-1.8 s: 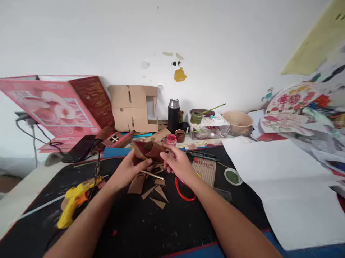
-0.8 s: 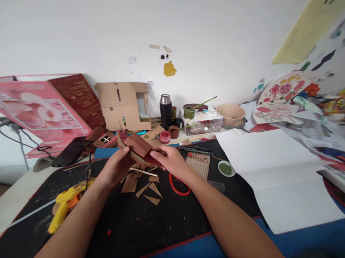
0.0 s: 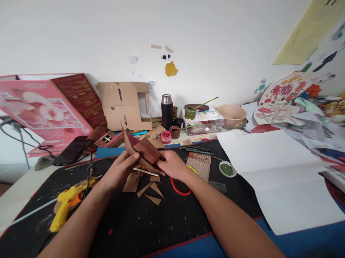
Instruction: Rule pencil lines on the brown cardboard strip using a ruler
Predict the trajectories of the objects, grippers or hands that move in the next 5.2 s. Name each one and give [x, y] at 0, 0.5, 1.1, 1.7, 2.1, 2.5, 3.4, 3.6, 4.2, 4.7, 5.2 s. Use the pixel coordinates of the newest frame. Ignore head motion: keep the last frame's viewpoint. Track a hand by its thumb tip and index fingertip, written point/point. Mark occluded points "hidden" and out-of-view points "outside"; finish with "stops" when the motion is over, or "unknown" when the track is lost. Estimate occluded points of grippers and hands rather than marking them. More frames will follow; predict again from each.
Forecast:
brown cardboard boat model: [144, 153] [137, 145] [139, 144] [141, 144] [143, 144] [142, 145] [141, 149] [142, 151] [142, 152] [144, 153] [144, 156]
left hand: [140, 153]/[144, 150] [132, 146]/[135, 144] [131, 145]/[138, 142] [128, 143]/[134, 141] [132, 146]/[136, 143] [132, 146]/[137, 143] [122, 141]/[123, 135] [131, 151]/[130, 143] [136, 159]/[133, 147] [138, 159]/[137, 149] [138, 165]/[137, 155]
right hand: [149, 161]/[151, 166] [156, 143]/[156, 154] [158, 141]/[162, 151] [160, 141]/[164, 151] [160, 141]/[164, 152] [159, 142]/[164, 151] [161, 140]/[165, 152] [161, 140]/[165, 153] [159, 141]/[162, 151] stops

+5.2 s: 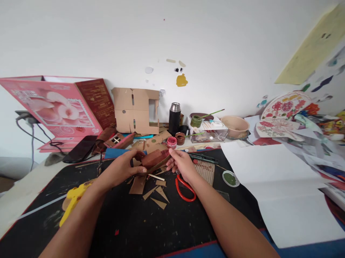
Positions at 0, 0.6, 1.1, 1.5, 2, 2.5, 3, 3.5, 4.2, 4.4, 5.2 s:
brown cardboard boat model: [153, 160] [151, 160] [150, 162] [152, 155] [154, 147] [146, 153] [144, 154] [144, 158] [148, 162] [151, 159] [153, 156]
left hand: [147, 168]/[146, 158] [143, 161]/[144, 157] [145, 171]/[147, 158] [120, 138]/[119, 141] [134, 141]/[146, 144] [133, 143]/[136, 136] [140, 147]/[137, 138] [131, 141]/[137, 145] [136, 143]/[146, 147] [145, 150]/[146, 141] [146, 153]/[149, 141]
right hand: [167, 147]/[169, 158] [166, 148]/[168, 158] [166, 148]/[168, 158] [169, 146]/[169, 155] [173, 144]/[172, 151] [156, 160]/[157, 157] [155, 162]/[157, 164] [151, 167]/[152, 165] [152, 163]/[150, 161] [157, 157]/[153, 157] [161, 153]/[159, 167]

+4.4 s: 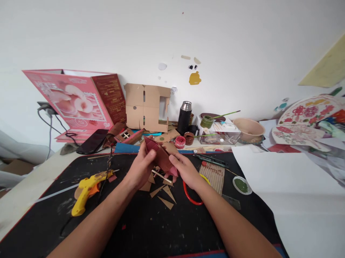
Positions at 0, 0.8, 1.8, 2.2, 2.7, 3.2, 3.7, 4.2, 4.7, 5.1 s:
brown cardboard boat model: [161, 158] [164, 154] [157, 147] [163, 149] [164, 148] [163, 148] [160, 149] [153, 141] [147, 139] [149, 140]
left hand: [156, 148]/[156, 138] [158, 151]/[159, 138] [152, 154]/[155, 134] [165, 158]/[159, 136] [163, 156]/[160, 138] [155, 145]/[158, 144] [154, 146]/[155, 144] [143, 137]/[147, 137] [137, 134]/[142, 133] [138, 135]/[142, 136]
right hand: [167, 155]/[162, 156] [172, 152]/[168, 166] [184, 140]/[169, 155] [178, 144]/[172, 154] [180, 143]/[175, 152] [177, 146]/[176, 153] [175, 149]/[173, 155] [173, 150]/[169, 151] [160, 169]/[159, 169] [157, 166]/[160, 166]

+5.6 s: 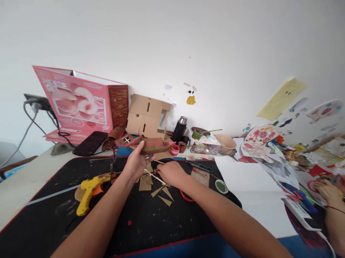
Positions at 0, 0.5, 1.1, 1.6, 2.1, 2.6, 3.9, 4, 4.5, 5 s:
red pencil: hidden [159, 170] [167, 170] [174, 170] [175, 161] [175, 166] stops
left hand: [144, 140]/[148, 141] [145, 140]/[148, 140] [142, 139]/[146, 140] [144, 142]/[145, 143] [146, 143]/[145, 144] [152, 146]/[150, 146] [157, 147]/[152, 148] stops
right hand: [158, 171]/[160, 172] [158, 171]/[159, 168] [165, 171]/[166, 171] [169, 169]/[169, 174] [171, 151]/[162, 157] [169, 158]/[163, 161] stops

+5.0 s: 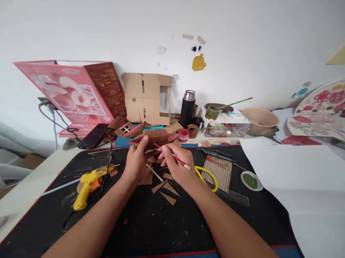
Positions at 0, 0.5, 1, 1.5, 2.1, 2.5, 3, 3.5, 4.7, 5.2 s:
brown cardboard boat model: [155, 138] [155, 137] [135, 129] [158, 145] [161, 142] [160, 145] [156, 149] [154, 152] [154, 154] [168, 141]
red pencil: [173, 156] [173, 156] [187, 143] hidden hidden hidden hidden hidden hidden hidden
left hand: [149, 135]/[148, 135] [149, 135]/[147, 136] [124, 125]/[129, 125] [144, 141]/[150, 139] [94, 124]/[90, 122] [105, 135]/[100, 131] unknown
right hand: [163, 147]/[158, 153] [162, 146]/[158, 153] [180, 132]/[172, 138] [185, 130]/[171, 138] [187, 125]/[176, 137] [184, 127]/[174, 139] [181, 129]/[170, 142] [180, 131]/[169, 143] [178, 131]/[170, 144] [193, 124]/[181, 133]

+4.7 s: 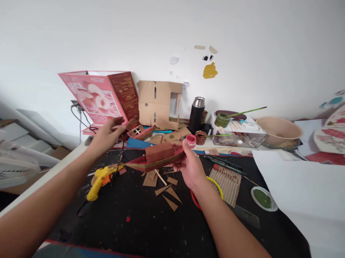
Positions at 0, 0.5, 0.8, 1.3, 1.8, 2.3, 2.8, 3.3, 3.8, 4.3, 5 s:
brown cardboard boat model: [159, 157] [173, 146] [171, 144] [164, 146] [148, 137] [153, 138] [162, 148] [163, 152] [161, 147] [156, 141] [157, 143]
red pencil: hidden hidden hidden [194, 150] [191, 149] [184, 156] [190, 152] [188, 153] [187, 152] [181, 157] [178, 160]
left hand: [126, 125]/[124, 119] [170, 163]/[171, 152] [162, 154]/[163, 153] [155, 148]/[155, 145] [138, 137]/[140, 138] [147, 140]/[145, 138] [164, 154]/[157, 142] [168, 162]/[159, 146] [162, 152]/[154, 142] [151, 144]/[148, 142] [154, 145]/[151, 142]
right hand: [184, 137]/[175, 149] [199, 131]/[187, 139] [197, 133]/[185, 138] [189, 137]/[180, 143] [189, 137]/[181, 143] [182, 144]/[172, 150] [184, 144]/[178, 144] [181, 144]/[174, 148] [181, 146]/[174, 146] [177, 149]/[167, 152] [173, 151]/[163, 155]

